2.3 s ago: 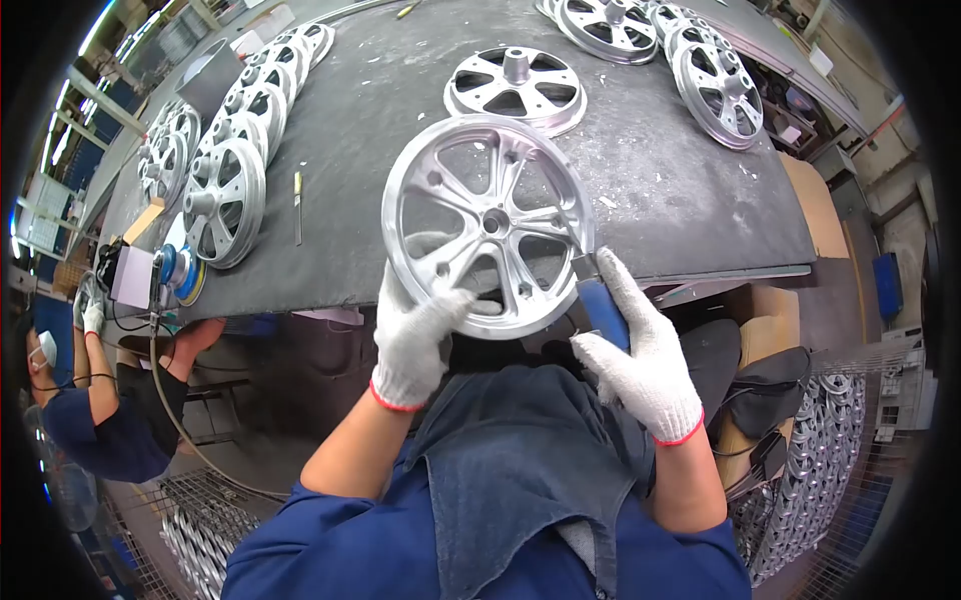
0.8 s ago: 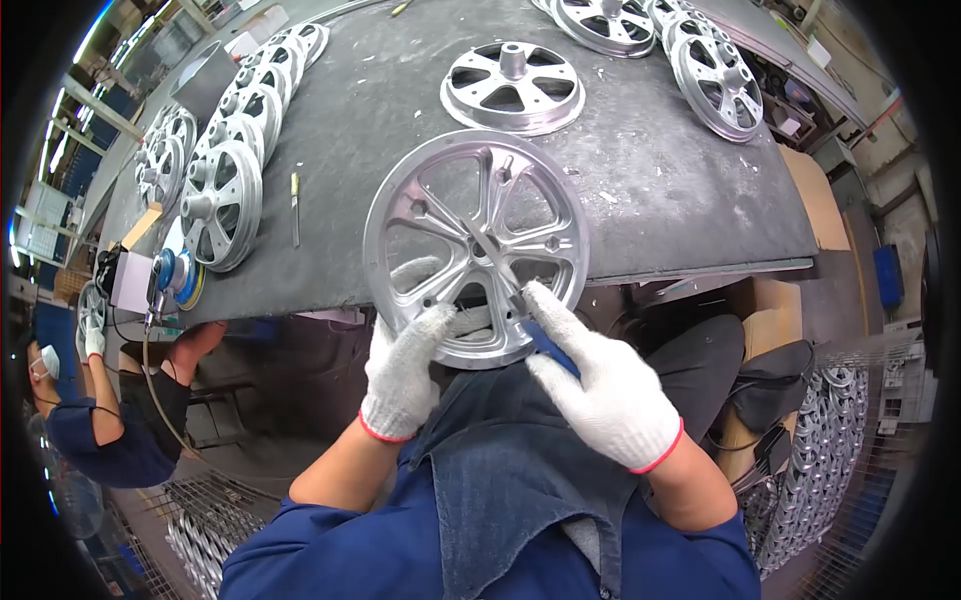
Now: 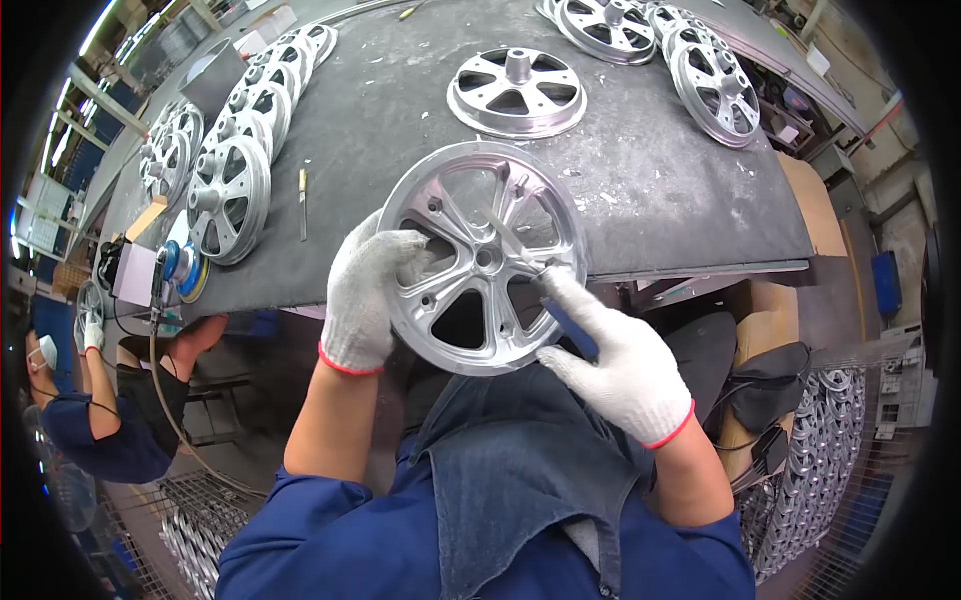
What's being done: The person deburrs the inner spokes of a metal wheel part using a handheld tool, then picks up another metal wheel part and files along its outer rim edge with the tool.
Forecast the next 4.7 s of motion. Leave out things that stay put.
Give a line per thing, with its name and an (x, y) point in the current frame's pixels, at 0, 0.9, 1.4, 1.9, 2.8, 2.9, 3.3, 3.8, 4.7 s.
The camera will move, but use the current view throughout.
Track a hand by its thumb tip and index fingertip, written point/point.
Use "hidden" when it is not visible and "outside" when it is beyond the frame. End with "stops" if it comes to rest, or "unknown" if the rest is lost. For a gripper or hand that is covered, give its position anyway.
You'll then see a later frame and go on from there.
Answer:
silver spoked metal wheel: (483, 256) (489, 242) (462, 197) (521, 239) (518, 243) (523, 247) stops
blue-handled pneumatic file: (565, 313) (568, 313) (633, 309) (701, 323) (643, 319) (630, 321) (625, 321) (626, 325) (622, 330)
left hand: (401, 245)/(422, 226) (403, 230)/(420, 212) (380, 212)/(396, 199) (566, 327)/(570, 288) (541, 235)/(522, 188) (541, 241)/(519, 193) (540, 248)/(530, 200) stops
right hand: (550, 351)/(557, 263) (546, 348)/(563, 260) (610, 371)/(624, 256) (669, 345)/(676, 305) (634, 337)/(634, 269) (623, 333)/(621, 267) (619, 337)/(621, 276) (619, 339)/(622, 275) (617, 346)/(619, 276)

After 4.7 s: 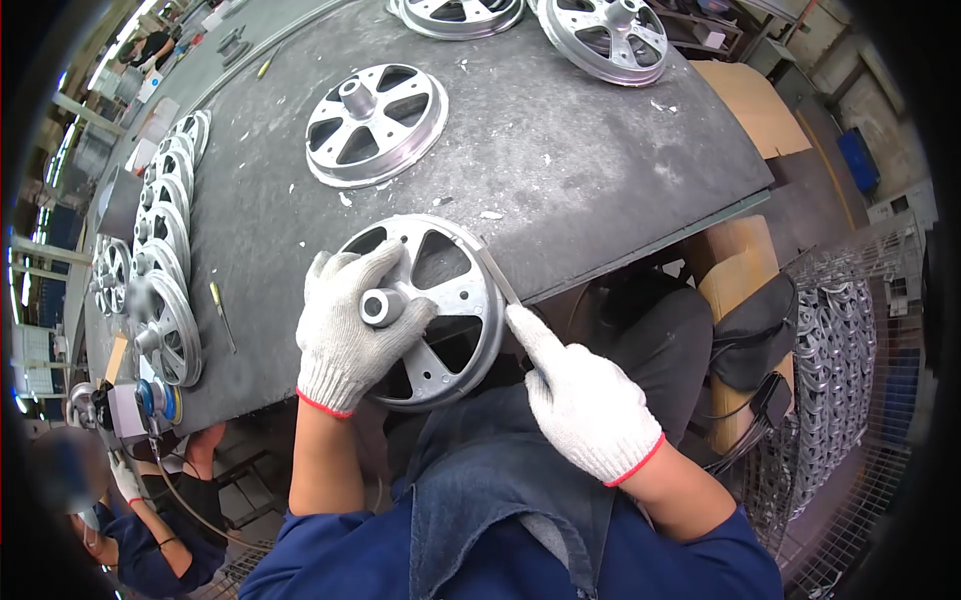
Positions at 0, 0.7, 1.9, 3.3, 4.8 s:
blue-handled pneumatic file: (539, 364) (550, 360) (553, 354) (557, 335) (530, 378)
left hand: (422, 312)/(395, 254) (416, 309)/(390, 252) (420, 309)/(390, 256) (414, 303)/(388, 264) (411, 327)/(393, 279)
right hand: (539, 380)/(520, 306) (542, 370)/(522, 289) (523, 378)/(535, 286) (569, 339)/(523, 284) (523, 388)/(512, 318)

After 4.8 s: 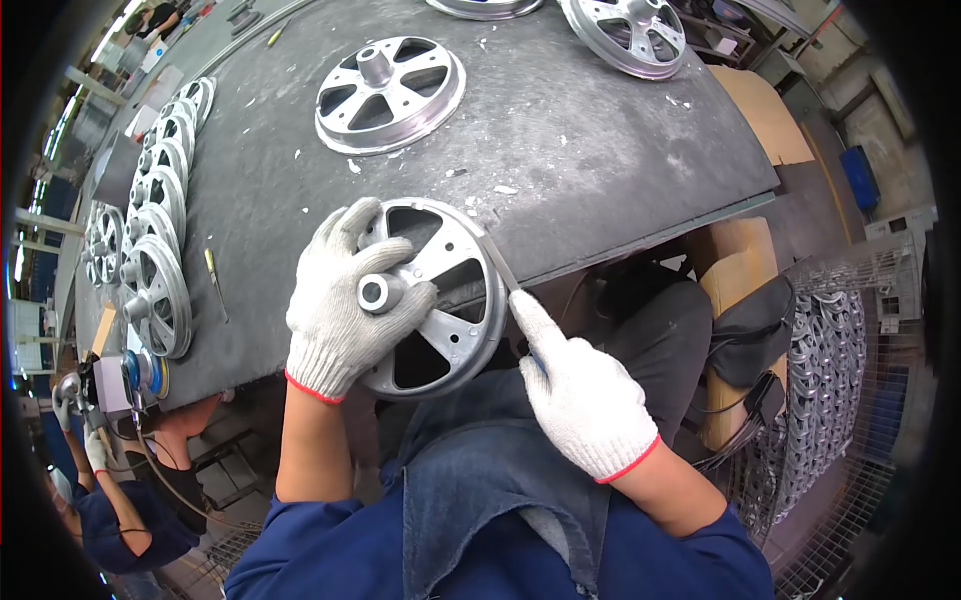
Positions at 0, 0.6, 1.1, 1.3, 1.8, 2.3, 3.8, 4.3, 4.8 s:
blue-handled pneumatic file: (538, 357) (542, 358) (542, 360) (550, 356) (550, 349) (550, 351) (547, 354) (565, 339) (543, 358)
right hand: (529, 367)/(523, 294) (533, 371)/(526, 297) (542, 368)/(525, 297) (544, 360)/(530, 284) (537, 351)/(524, 293) (537, 360)/(523, 298) (536, 365)/(527, 291) (539, 368)/(543, 290) (532, 368)/(524, 298)

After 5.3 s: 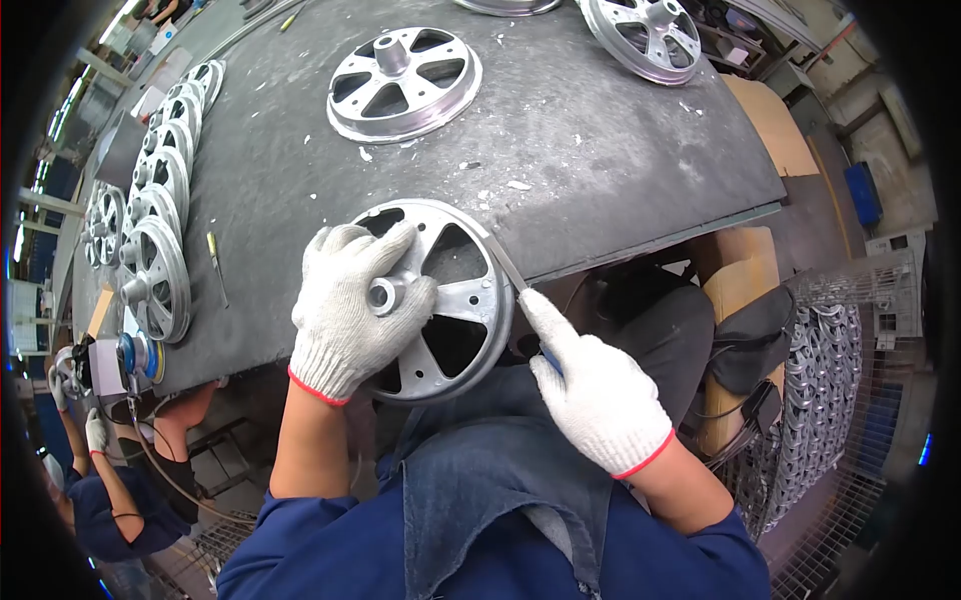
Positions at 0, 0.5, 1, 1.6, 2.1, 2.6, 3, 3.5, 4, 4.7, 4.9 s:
blue-handled pneumatic file: (548, 354) (547, 356) (560, 345) (560, 344) (553, 349) (545, 354) (555, 347) (550, 359) (558, 355) (571, 339) (556, 352)
right hand: (537, 368)/(531, 295) (534, 368)/(530, 293) (549, 352)/(530, 297) (544, 347)/(529, 294) (536, 357)/(535, 281) (529, 363)/(531, 288) (541, 351)/(529, 297) (538, 368)/(537, 300) (532, 376)/(538, 292) (544, 366)/(551, 280) (536, 364)/(535, 284)

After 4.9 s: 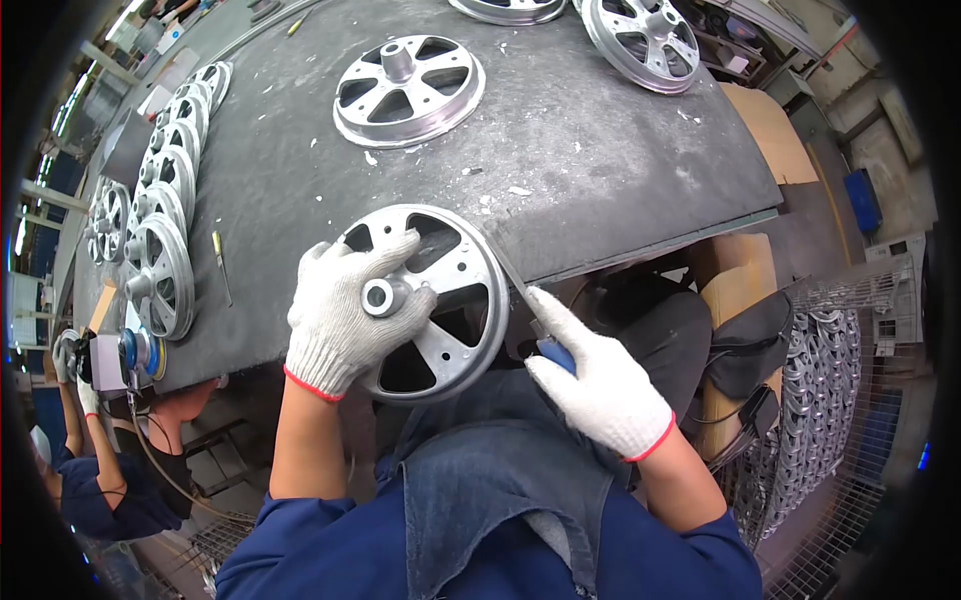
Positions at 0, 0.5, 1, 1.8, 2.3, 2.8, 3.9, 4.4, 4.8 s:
right hand: (534, 364)/(534, 287) (530, 367)/(530, 295) (533, 374)/(525, 308) (536, 376)/(527, 306) (538, 358)/(533, 296) (537, 346)/(520, 296) (540, 355)/(523, 290) (535, 382)/(519, 310) (533, 378)/(519, 305)

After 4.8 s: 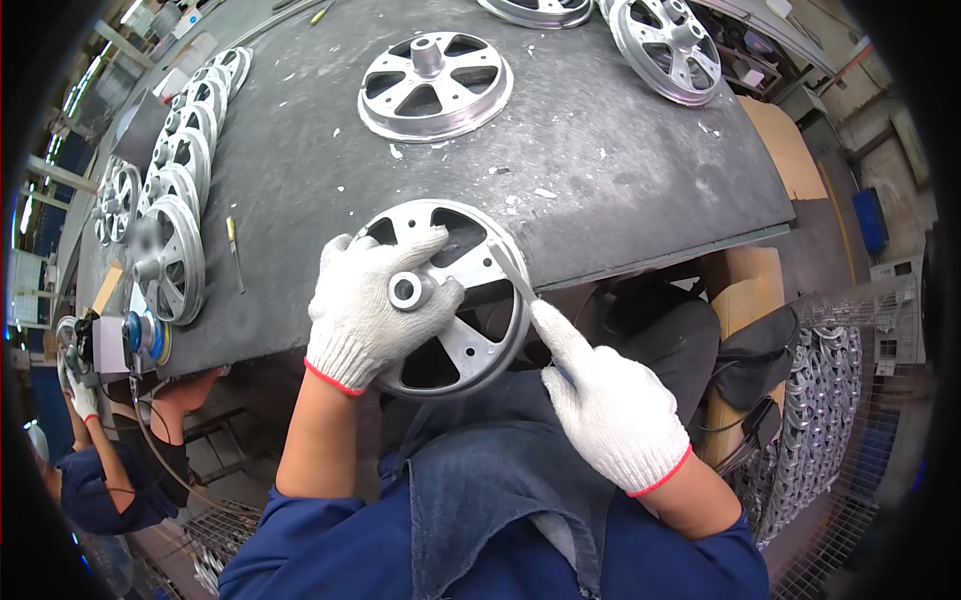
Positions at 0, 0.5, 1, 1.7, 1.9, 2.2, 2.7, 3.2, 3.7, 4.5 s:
blue-handled pneumatic file: (565, 367) (560, 371) (569, 358) (581, 340) (564, 357) (565, 349) (559, 367) (570, 342) (568, 348) (556, 356)
left hand: (449, 296)/(440, 247) (448, 295)/(437, 245) (444, 294)/(437, 246) (447, 295)/(439, 246) (445, 293)/(437, 245) (444, 293)/(439, 244) (442, 294)/(435, 246) (446, 295)/(440, 247) (444, 294)/(436, 248) (437, 317)/(439, 240)
right hand: (553, 379)/(543, 306) (546, 383)/(535, 309) (555, 367)/(552, 298) (565, 350)/(560, 288) (545, 366)/(551, 292) (550, 355)/(556, 285) (549, 370)/(548, 303) (559, 350)/(543, 293) (549, 358)/(558, 286) (547, 363)/(544, 294)

